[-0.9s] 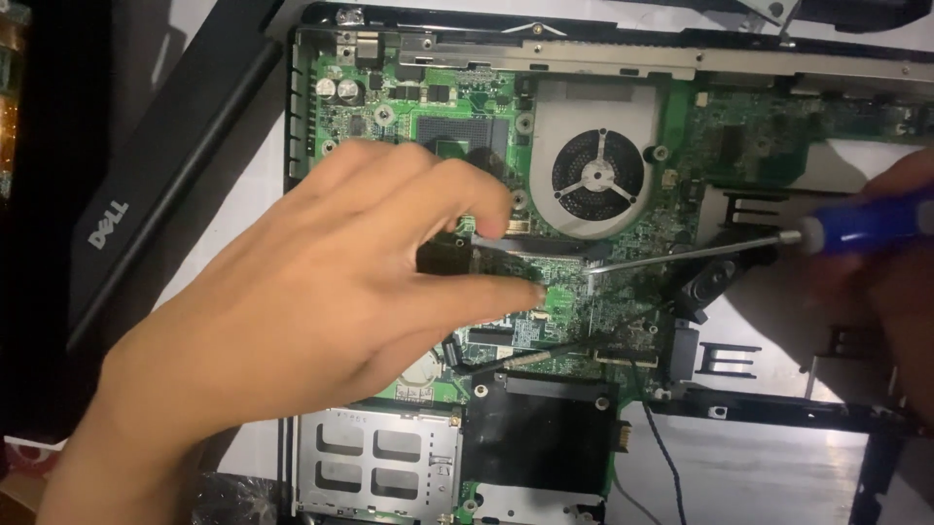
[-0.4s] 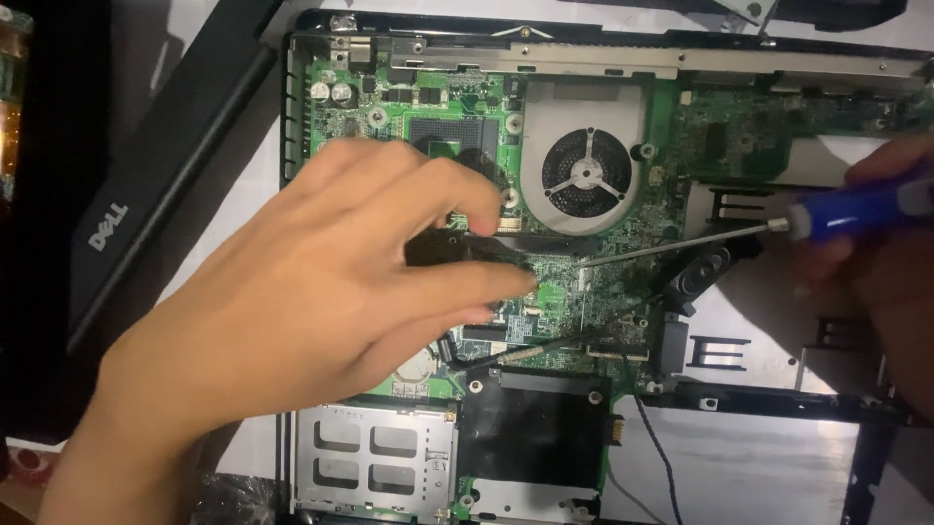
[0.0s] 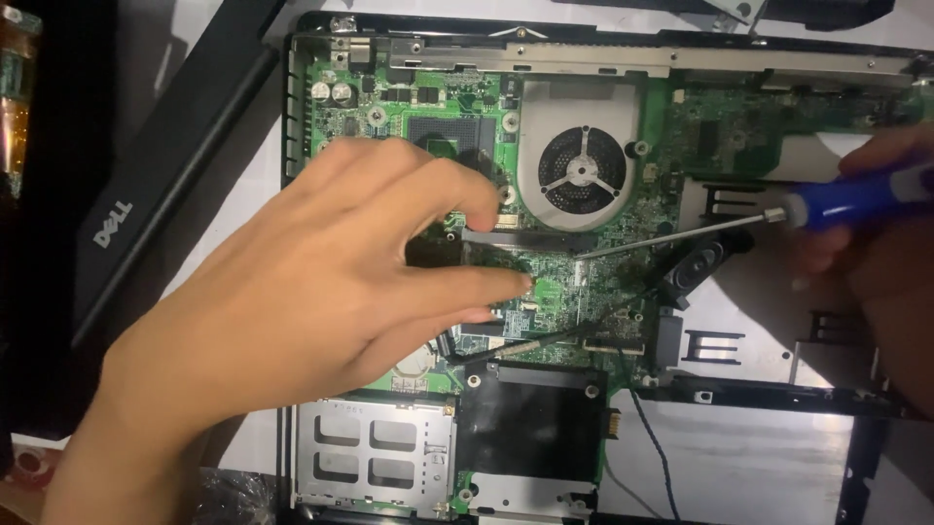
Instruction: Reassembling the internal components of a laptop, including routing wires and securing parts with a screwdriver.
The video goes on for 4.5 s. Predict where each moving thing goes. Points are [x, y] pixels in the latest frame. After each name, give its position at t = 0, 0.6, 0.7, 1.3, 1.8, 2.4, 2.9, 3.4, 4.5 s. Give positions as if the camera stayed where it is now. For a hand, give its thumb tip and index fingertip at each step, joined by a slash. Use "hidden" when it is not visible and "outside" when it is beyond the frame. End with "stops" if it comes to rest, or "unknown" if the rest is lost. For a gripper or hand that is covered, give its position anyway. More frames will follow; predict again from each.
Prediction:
blue-handled screwdriver: [811, 207] [799, 205] [796, 205] [793, 199] [801, 181] [802, 180] [766, 224] [770, 240] [767, 225]
left hand: [475, 293]/[498, 294] [471, 267]/[498, 286] [480, 279]/[500, 286] [478, 281]/[514, 285] [494, 337]/[508, 304] [512, 289]/[497, 288] [522, 267]/[494, 283] [524, 270]/[500, 281] [479, 249]/[488, 252]
right hand: [929, 197]/[852, 194] [907, 144]/[843, 168] [892, 141]/[838, 171] [918, 161]/[833, 175] [931, 145]/[827, 158] [932, 135]/[817, 156] [847, 195]/[793, 206] [843, 209]/[786, 201] [826, 202]/[788, 199]

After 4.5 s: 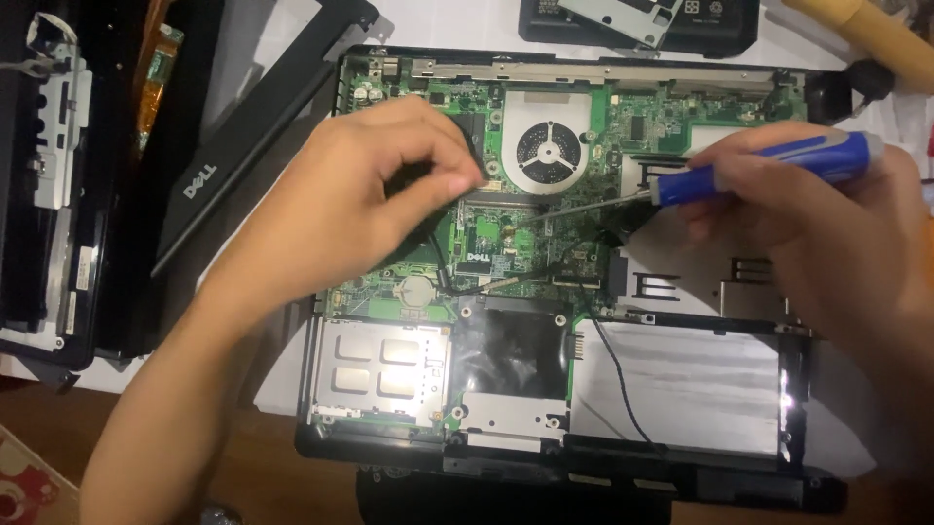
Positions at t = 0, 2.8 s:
left hand: [471, 185]/[478, 193] [611, 440]/[638, 392]
right hand: [724, 163]/[702, 168] [761, 115]/[743, 120]

